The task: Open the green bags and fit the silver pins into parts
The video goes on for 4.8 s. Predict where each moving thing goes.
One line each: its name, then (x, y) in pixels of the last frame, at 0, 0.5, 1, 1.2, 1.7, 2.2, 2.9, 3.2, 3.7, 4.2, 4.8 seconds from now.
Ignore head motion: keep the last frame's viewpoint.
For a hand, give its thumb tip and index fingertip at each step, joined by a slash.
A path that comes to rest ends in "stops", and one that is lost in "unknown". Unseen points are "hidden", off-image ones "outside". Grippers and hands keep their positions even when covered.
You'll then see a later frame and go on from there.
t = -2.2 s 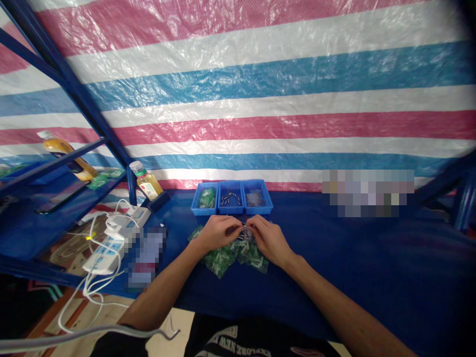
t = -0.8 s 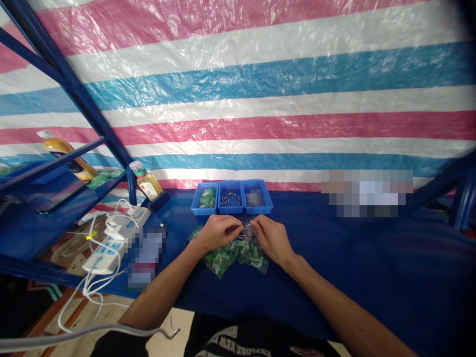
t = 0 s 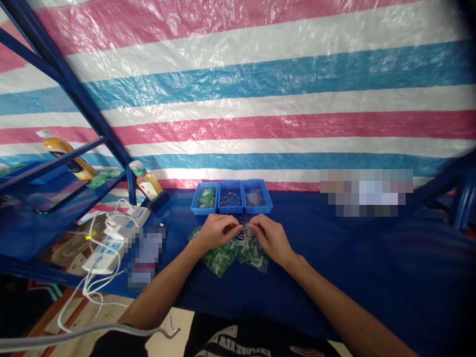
small silver pin: (243, 226) (245, 227) (243, 224) (226, 203) hidden hidden hidden hidden hidden hidden hidden
small green bag: hidden hidden hidden hidden hidden hidden hidden hidden hidden (234, 237) (241, 227)
left hand: (241, 229)/(237, 230) (242, 229)/(234, 231) (241, 227)/(240, 227) (226, 207)/(225, 210) (236, 226)/(235, 225) (237, 229)/(237, 229) (235, 226)/(235, 226) (236, 227)/(236, 227) (236, 225)/(236, 225) (237, 224)/(236, 223) (242, 230)/(234, 235)
right hand: (252, 226)/(250, 230) (250, 228)/(247, 231) (253, 224)/(250, 227) (256, 221)/(255, 220) (249, 227)/(247, 231) (239, 270)/(249, 252) (225, 272)/(214, 252) (226, 268)/(219, 259) (222, 277)/(216, 265) (234, 248)/(230, 250) (247, 228)/(247, 223)

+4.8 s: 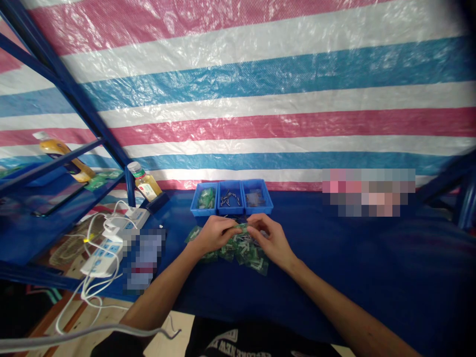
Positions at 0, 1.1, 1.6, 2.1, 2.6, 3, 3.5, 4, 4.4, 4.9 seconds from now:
left hand: (242, 232)/(234, 237) (243, 232)/(243, 230) (237, 229)/(243, 227) (242, 230)/(243, 226) (243, 231)/(241, 227) (242, 230)/(241, 230) (243, 231)/(243, 229) (241, 230)/(243, 227) stops
right hand: (248, 230)/(248, 225) (249, 232)/(246, 235) (253, 233)/(246, 232) stops

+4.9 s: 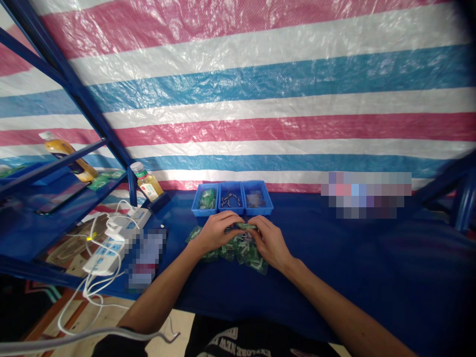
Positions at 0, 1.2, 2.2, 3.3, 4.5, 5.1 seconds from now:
left hand: (244, 232)/(245, 225) (241, 229)/(240, 228) (242, 231)/(240, 231) (242, 229)/(241, 229) (239, 226)/(239, 228) (235, 217)/(238, 211)

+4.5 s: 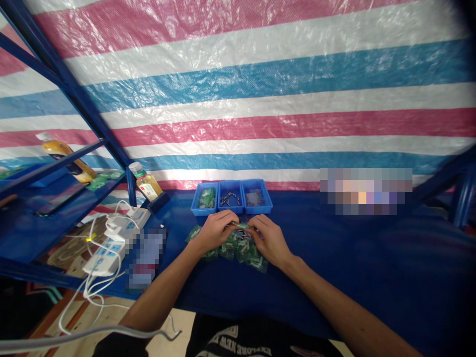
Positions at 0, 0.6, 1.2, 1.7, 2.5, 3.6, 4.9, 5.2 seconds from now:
left hand: (239, 225)/(239, 227) (234, 216)/(237, 210) (240, 223)/(239, 214) (239, 223)/(239, 223) (239, 222)/(239, 214) (244, 228)/(242, 208) (245, 232)/(241, 227) (243, 231)/(242, 229)
right hand: (248, 229)/(249, 233) (253, 228)/(247, 225) (249, 228)/(245, 217) (251, 226)/(246, 221) (246, 231)/(247, 213) (253, 231)/(242, 223) (249, 229)/(250, 234) (247, 231)/(247, 233)

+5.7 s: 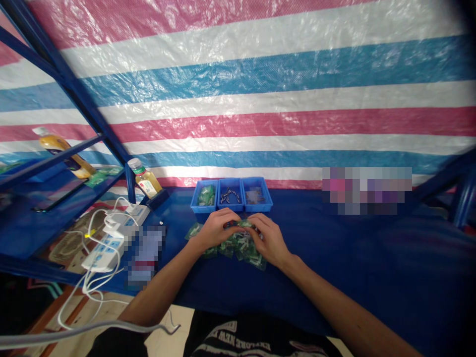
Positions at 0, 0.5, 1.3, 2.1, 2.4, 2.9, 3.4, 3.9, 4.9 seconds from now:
small green bag: (245, 224) (243, 225) (243, 222) (244, 225) (244, 223) (244, 227) (244, 228) (243, 228) (237, 216)
left hand: (245, 231)/(241, 225) (242, 227)/(238, 229) (241, 226)/(239, 227) (244, 231)/(243, 225) (241, 227)/(242, 226) (243, 230)/(244, 227) (243, 230)/(244, 228) (242, 231)/(244, 227) (240, 221)/(235, 219)

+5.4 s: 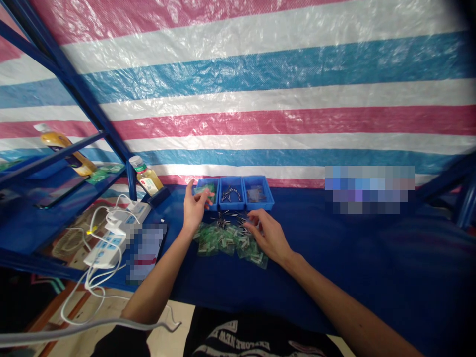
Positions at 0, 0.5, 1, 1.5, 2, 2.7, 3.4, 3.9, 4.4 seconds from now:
small green bag: (260, 259) (259, 259) (259, 259) (259, 260) (257, 258) (241, 221) (245, 223) stops
left hand: (209, 190)/(198, 181) (239, 224)/(241, 223) (239, 223)/(241, 222) (239, 223)/(241, 222) (240, 224)/(242, 222) (246, 228)/(236, 228) (246, 229)/(241, 226) (244, 226)/(242, 225) (244, 226)/(243, 222)
right hand: (247, 225)/(248, 219) (238, 241)/(243, 238) (240, 267)/(259, 256) (282, 257)/(262, 259) (263, 264)/(262, 268) (251, 220)/(251, 223) (251, 227)/(249, 229) stops

